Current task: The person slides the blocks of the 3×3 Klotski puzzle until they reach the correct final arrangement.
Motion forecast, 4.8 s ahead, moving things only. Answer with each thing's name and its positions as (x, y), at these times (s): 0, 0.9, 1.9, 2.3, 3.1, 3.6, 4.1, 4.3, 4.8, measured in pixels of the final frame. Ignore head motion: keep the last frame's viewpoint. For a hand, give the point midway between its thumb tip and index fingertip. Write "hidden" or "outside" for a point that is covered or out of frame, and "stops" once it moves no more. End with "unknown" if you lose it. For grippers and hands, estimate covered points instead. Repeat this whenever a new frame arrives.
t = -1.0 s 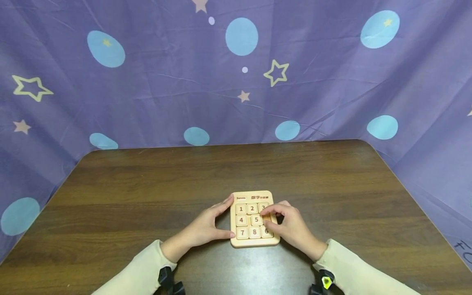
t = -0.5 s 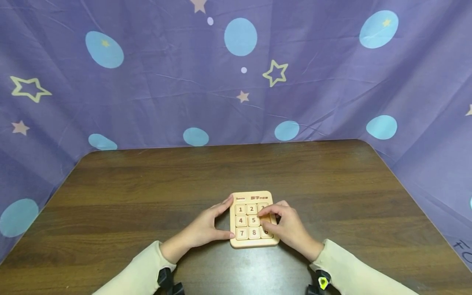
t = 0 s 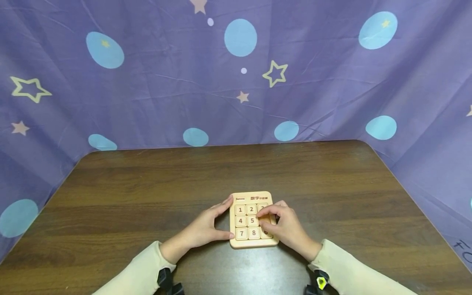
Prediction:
wooden number 6 tile: (266, 233) (266, 233) (266, 232) (265, 228) (265, 222) stops
right hand: (253, 221) (260, 232) (261, 230) (262, 228) (261, 223) stops

